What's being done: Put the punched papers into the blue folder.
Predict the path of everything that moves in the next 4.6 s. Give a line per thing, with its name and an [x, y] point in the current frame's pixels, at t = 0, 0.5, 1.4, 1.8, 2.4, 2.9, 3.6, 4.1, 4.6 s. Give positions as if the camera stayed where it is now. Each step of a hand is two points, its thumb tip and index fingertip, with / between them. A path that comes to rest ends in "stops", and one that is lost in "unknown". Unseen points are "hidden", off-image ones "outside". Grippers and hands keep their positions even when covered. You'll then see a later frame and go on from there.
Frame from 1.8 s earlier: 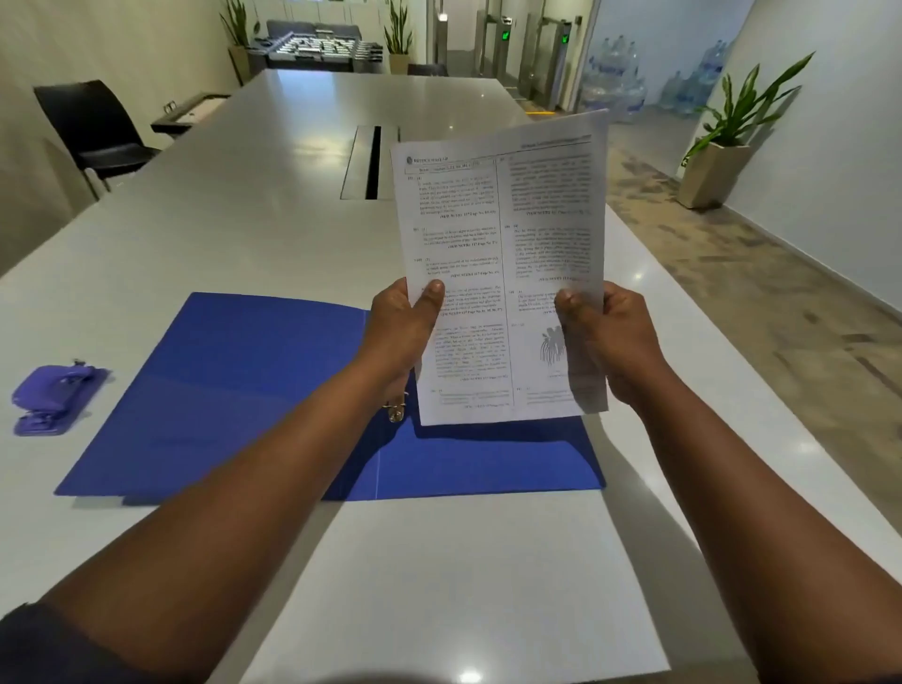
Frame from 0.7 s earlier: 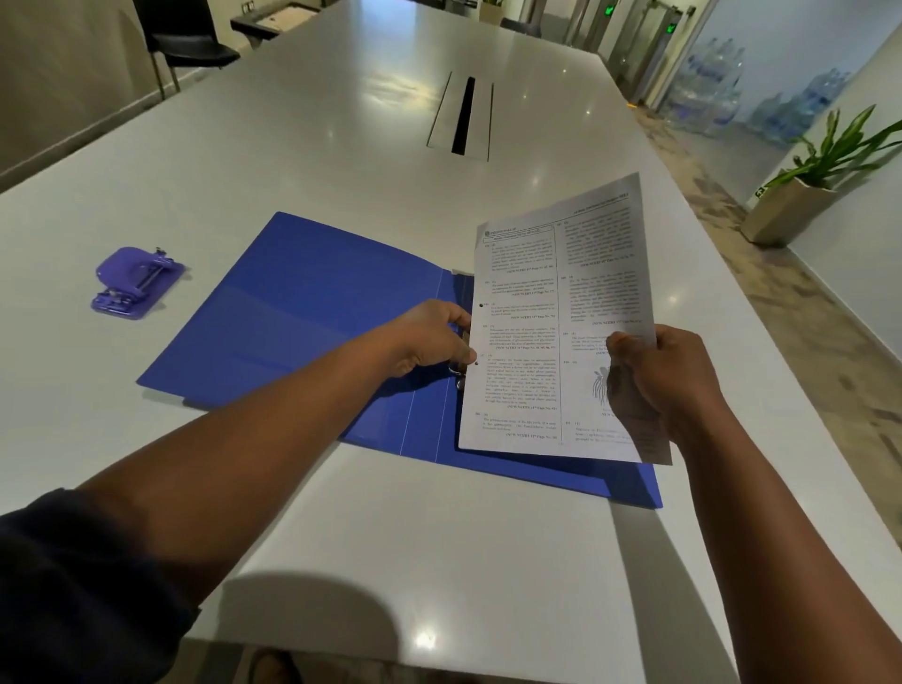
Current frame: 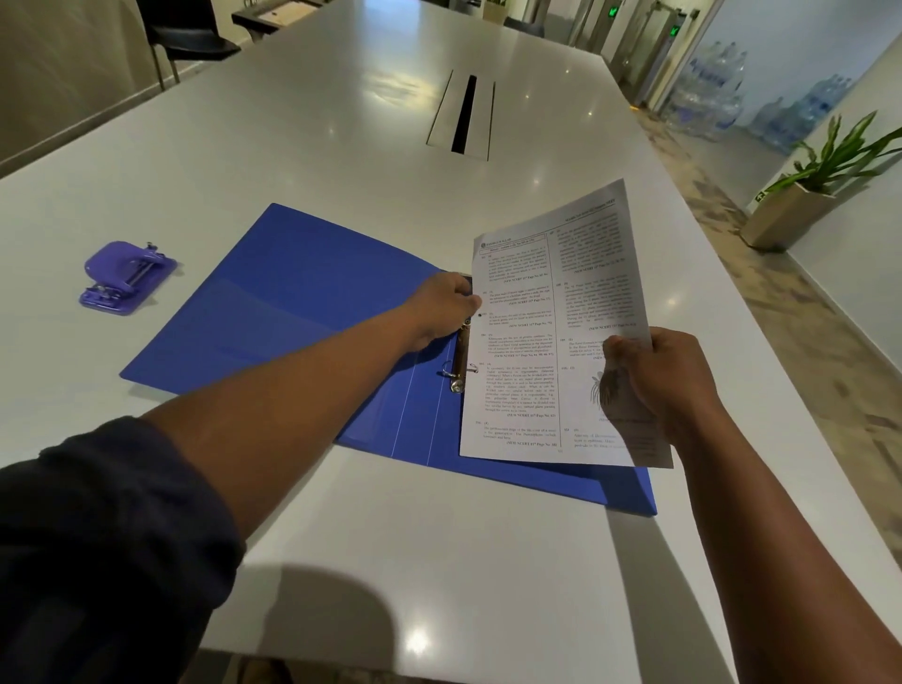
stack of punched printed papers: [557, 338] [554, 333] [555, 356] [547, 377] [547, 376] [547, 376] [546, 375] [543, 332] [535, 299]
blue ring binder folder: [411, 369] [411, 369] [411, 369] [411, 369] [411, 369] [411, 369] [438, 362] [444, 327] [448, 303]
left hand: [475, 300]/[479, 302] [472, 306]/[477, 305] [467, 306]/[468, 300] [472, 345]/[475, 318] [459, 372]/[450, 339] [452, 381]/[440, 379] [458, 387]/[467, 350] [473, 352]/[477, 317] [480, 320]/[486, 305]
right hand: [618, 338]/[608, 349] [614, 331]/[601, 344] [613, 357]/[606, 363] [596, 382]/[604, 373] [484, 371]/[486, 361] [484, 376]/[478, 403] [474, 380]/[472, 397] [489, 354]/[489, 356] [562, 342]/[589, 351]

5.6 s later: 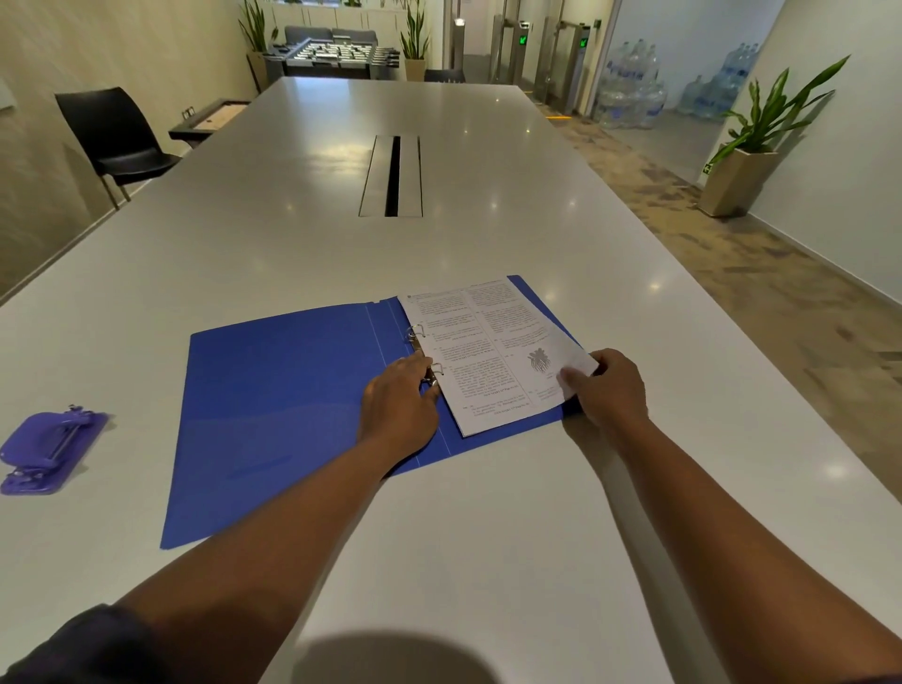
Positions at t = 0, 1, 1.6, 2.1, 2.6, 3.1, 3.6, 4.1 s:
stack of punched printed papers: [490, 351] [458, 347] [471, 345] [468, 339] [450, 348] [439, 352] [440, 353] [446, 331]
left hand: [437, 385]/[442, 363] [435, 338]/[436, 337] [426, 336]/[422, 340] [421, 328]/[425, 341] [357, 325]/[359, 331] [323, 306]/[329, 326] [306, 321]/[277, 269] [409, 281]/[413, 305]
right hand: [561, 369]/[579, 368] [509, 344]/[515, 370] [566, 357]/[565, 332] [473, 383]/[506, 344] [572, 356]/[578, 346] [574, 355]/[577, 358] [570, 374]/[581, 362] [458, 344]/[447, 344]

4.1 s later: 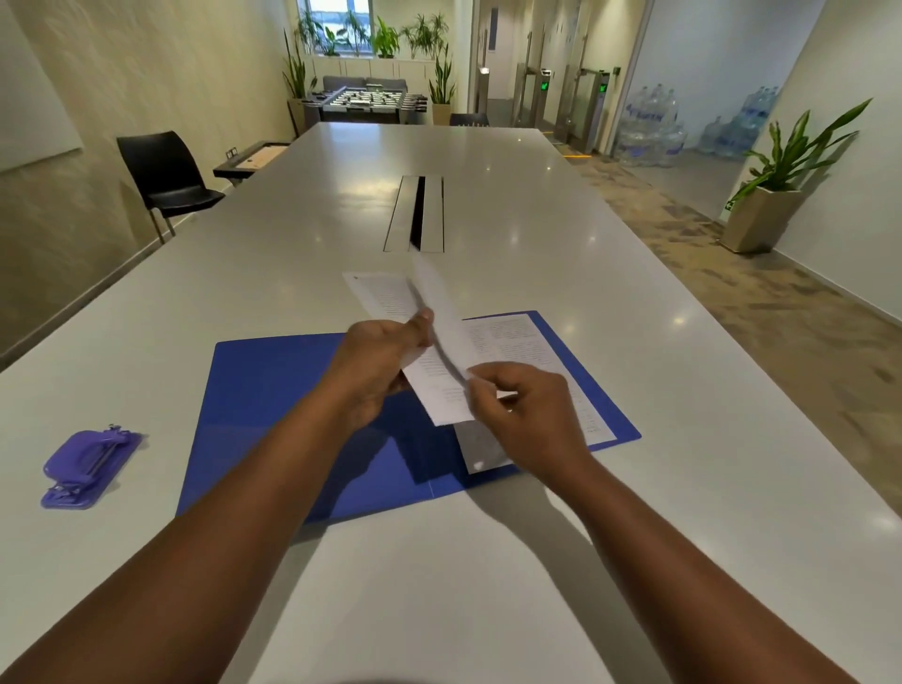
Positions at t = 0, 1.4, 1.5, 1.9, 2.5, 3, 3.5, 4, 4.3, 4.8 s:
left hand: [429, 317]/[432, 341] [369, 331]/[377, 343] [357, 320]/[367, 348] [401, 341]/[384, 353] [444, 339]/[443, 344] [442, 348]/[445, 346] [441, 347]/[436, 355] [432, 356]/[423, 364] [418, 351]/[406, 357] [413, 363]/[422, 345]
right hand: [474, 379]/[463, 379] [566, 360]/[537, 351] [562, 357]/[537, 347] [511, 353]/[491, 346] [448, 378]/[459, 344] [444, 374]/[458, 346] [466, 369]/[482, 362] [476, 402]/[485, 345] [523, 361]/[510, 343] [510, 384]/[554, 352]

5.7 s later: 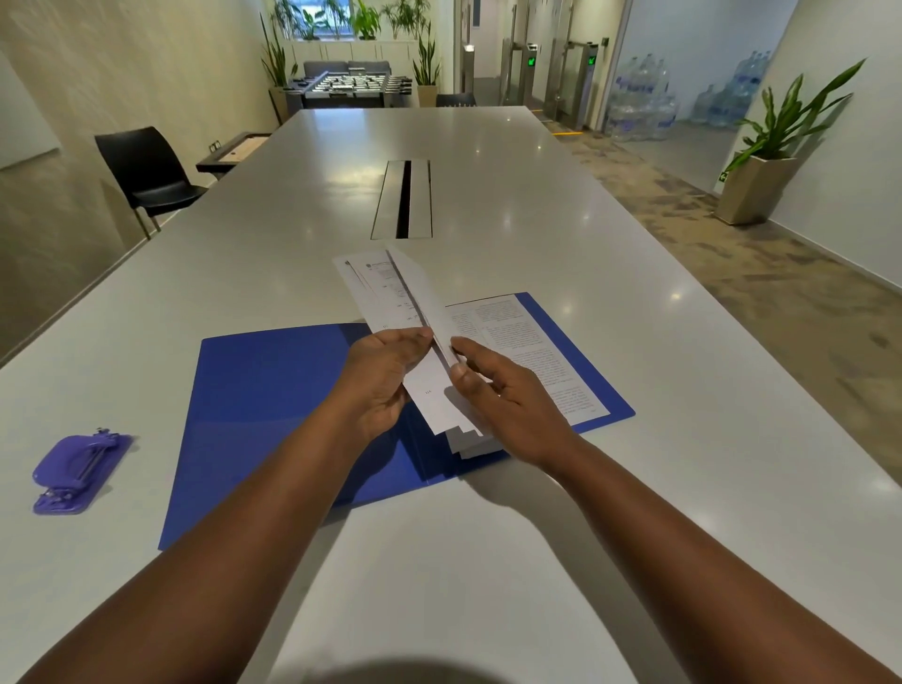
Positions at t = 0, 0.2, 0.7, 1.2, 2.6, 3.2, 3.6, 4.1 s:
stack of punched printed papers: [448, 355] [443, 353] [444, 357] [451, 351] [454, 362] [451, 358] [420, 345] [436, 346]
left hand: [431, 339]/[434, 336] [435, 334]/[437, 336] [435, 348]/[436, 342] [398, 328]/[399, 348] [414, 351]/[369, 304] [411, 358]/[357, 306] [394, 307]/[389, 311] [419, 319]/[412, 289]
right hand: [454, 364]/[454, 334] [451, 366]/[451, 340] [451, 370]/[456, 340] [539, 342]/[533, 368] [535, 429]/[584, 398] [525, 357]/[532, 354] [430, 398]/[433, 398] [478, 397]/[464, 337]

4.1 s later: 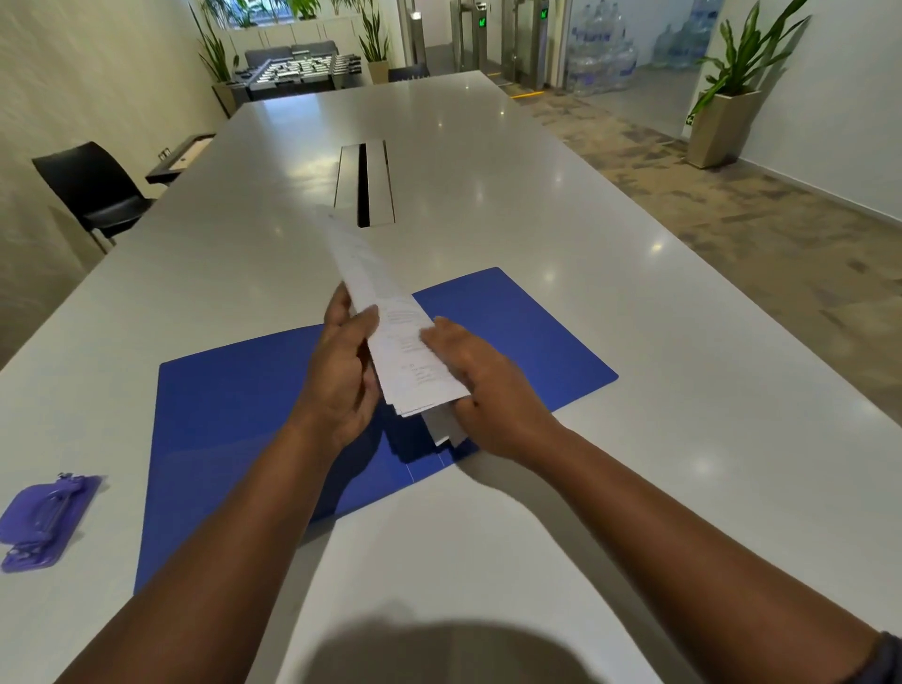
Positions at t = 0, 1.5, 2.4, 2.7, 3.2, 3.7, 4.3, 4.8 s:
stack of punched printed papers: [402, 338] [481, 374] [481, 377] [481, 377] [481, 377] hidden hidden hidden
blue ring binder folder: [383, 395] [381, 390] [380, 393] [378, 393] [383, 403] [488, 372] [480, 374] [440, 370]
left hand: [377, 314]/[367, 282] [418, 415]/[405, 370] [230, 395]/[181, 397] [166, 363]/[143, 343] [331, 200]/[330, 179] [446, 410]/[447, 389] [422, 378]/[407, 383] [369, 376]/[369, 376]
right hand: [451, 387]/[428, 326] [528, 383]/[563, 379] [530, 396]/[558, 397] [527, 395]/[556, 396] [551, 367]/[567, 400] [592, 334]/[584, 367] [533, 420]/[560, 388] [507, 387]/[542, 360]

